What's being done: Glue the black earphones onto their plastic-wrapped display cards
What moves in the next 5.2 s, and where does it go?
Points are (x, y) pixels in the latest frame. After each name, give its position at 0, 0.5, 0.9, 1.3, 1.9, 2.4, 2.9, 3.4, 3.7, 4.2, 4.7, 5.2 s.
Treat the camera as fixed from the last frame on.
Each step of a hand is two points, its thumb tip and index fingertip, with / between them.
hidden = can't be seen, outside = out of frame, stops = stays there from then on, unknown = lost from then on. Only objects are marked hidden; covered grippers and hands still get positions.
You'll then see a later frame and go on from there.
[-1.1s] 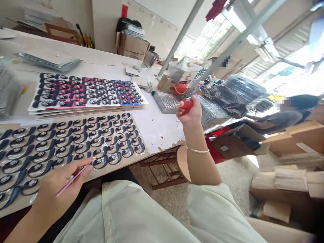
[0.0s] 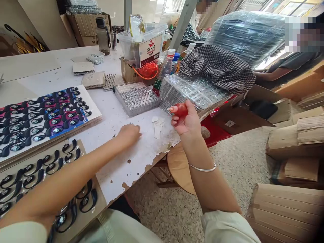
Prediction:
red glue bottle: (181, 110) (174, 115) (138, 123) (120, 131) (107, 139) (107, 142) (105, 142) (104, 147) (100, 150) (104, 155) (123, 154) (122, 144)
thin pink pick tool: hidden hidden hidden hidden (92, 145) (88, 150) (84, 158) (79, 167) stops
crumpled white tissue: (158, 126) (145, 127) (125, 118) (104, 126) (96, 132) (90, 139) (89, 140) (79, 145) (78, 146) (82, 148) (101, 135) (84, 143)
left hand: (140, 135)/(137, 133) (143, 126)/(145, 126) (123, 121)/(125, 115) (104, 122)/(107, 127) (95, 126)/(97, 130) (91, 130)/(95, 133) (86, 130)/(92, 133) (80, 142)/(98, 142) (82, 148)/(92, 151) (89, 147)/(91, 152) (111, 135)/(107, 141) (109, 128)/(109, 125)
right hand: (188, 97)/(179, 107) (182, 104)/(172, 109) (144, 115)/(137, 118) (122, 123)/(122, 127) (105, 137)/(110, 135) (101, 144)/(116, 139) (98, 146)/(111, 140) (97, 152)/(106, 145) (95, 155)/(106, 153) (100, 155)/(103, 149) (128, 148)/(112, 156) (126, 140)/(119, 139)

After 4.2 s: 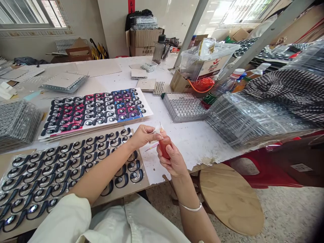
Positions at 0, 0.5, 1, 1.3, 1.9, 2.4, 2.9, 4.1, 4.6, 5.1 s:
red glue bottle: (165, 146) (180, 150) (176, 143) (165, 140) (173, 168) (168, 154) (173, 171) (144, 135) (148, 135) (150, 145)
crumpled white tissue: (156, 135) (167, 130) (157, 132) (151, 133) (151, 133) (151, 133) (151, 133) (154, 131) (154, 134) (158, 140)
left hand: (164, 136)/(154, 141) (174, 132)/(163, 137) (165, 127)/(162, 124) (180, 147)/(173, 140) (167, 186)/(174, 184) (174, 167)/(172, 158) (173, 189)/(174, 184) (152, 140)/(146, 137) (151, 142)/(148, 138) (154, 157)/(154, 151)
right hand: (166, 144)/(160, 141) (186, 147)/(168, 149) (183, 140)/(171, 138) (172, 146)/(166, 136) (180, 169)/(168, 157) (176, 147)/(166, 149) (182, 159)/(173, 160) (151, 130)/(152, 130) (153, 132)/(153, 131) (156, 141)/(160, 149)

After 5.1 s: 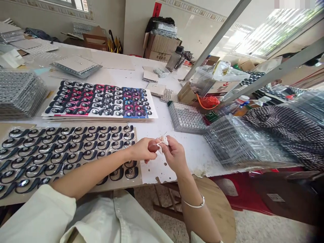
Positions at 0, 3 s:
red glue bottle: (153, 145) (164, 169)
left hand: (155, 157)/(156, 152) (104, 199)/(112, 183)
right hand: (161, 143)/(162, 150) (176, 185)/(162, 169)

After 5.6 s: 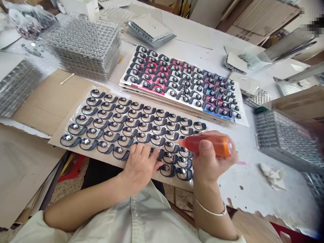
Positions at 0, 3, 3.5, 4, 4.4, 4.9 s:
red glue bottle: (208, 144) (181, 137) (179, 137) (236, 137) (205, 155) (205, 163)
right hand: (202, 139)/(201, 136) (173, 139)/(178, 133) (172, 139)/(178, 132) (262, 134)/(244, 139) (206, 153)/(201, 148) (209, 162)/(202, 156)

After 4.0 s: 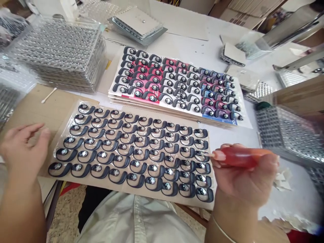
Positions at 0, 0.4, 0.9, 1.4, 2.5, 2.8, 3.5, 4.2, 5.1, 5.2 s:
red glue bottle: (243, 158) (208, 180) (208, 188) (209, 172) (202, 186) (256, 186) (250, 154) stops
crumpled white tissue: (282, 180) (282, 180) (282, 180) (282, 180) (282, 180) (282, 180) (292, 189) (292, 218) (284, 225) (293, 231)
right hand: (273, 156)/(251, 157) (209, 179)/(203, 169) (214, 192)/(205, 180) (232, 171)/(209, 167) (215, 169)/(196, 190) (289, 214)/(241, 204) (294, 197)/(318, 190) outside outside outside

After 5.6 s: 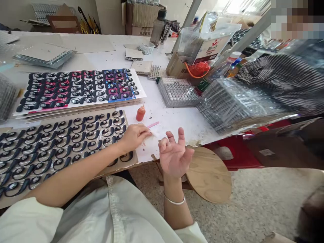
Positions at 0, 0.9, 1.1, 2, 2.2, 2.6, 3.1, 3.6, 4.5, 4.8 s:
red glue bottle: (141, 113) (141, 113) (141, 113) (141, 113) (141, 113) (141, 113) (141, 113) (147, 122) (131, 132) (119, 128)
crumpled white tissue: (148, 136) (152, 135) (155, 139) (155, 134) (151, 133) (153, 134) (165, 129) (155, 119) (152, 117) (150, 115)
left hand: (152, 132)/(152, 136) (159, 135)/(152, 133) (158, 134)/(152, 141) (156, 134)/(150, 149) (151, 125)/(147, 139) (158, 130)/(152, 141) (144, 121)/(136, 110) (157, 129)/(150, 123) (143, 136)/(138, 134) (110, 115)/(128, 125)
right hand: (191, 147)/(178, 128) (177, 155)/(173, 134) (171, 160)/(174, 136) (159, 163)/(174, 139) (162, 169)/(177, 147) (154, 138)/(153, 133) (170, 129)/(169, 129) (163, 120)/(161, 117) (156, 118)/(153, 121) (151, 119)/(148, 122)

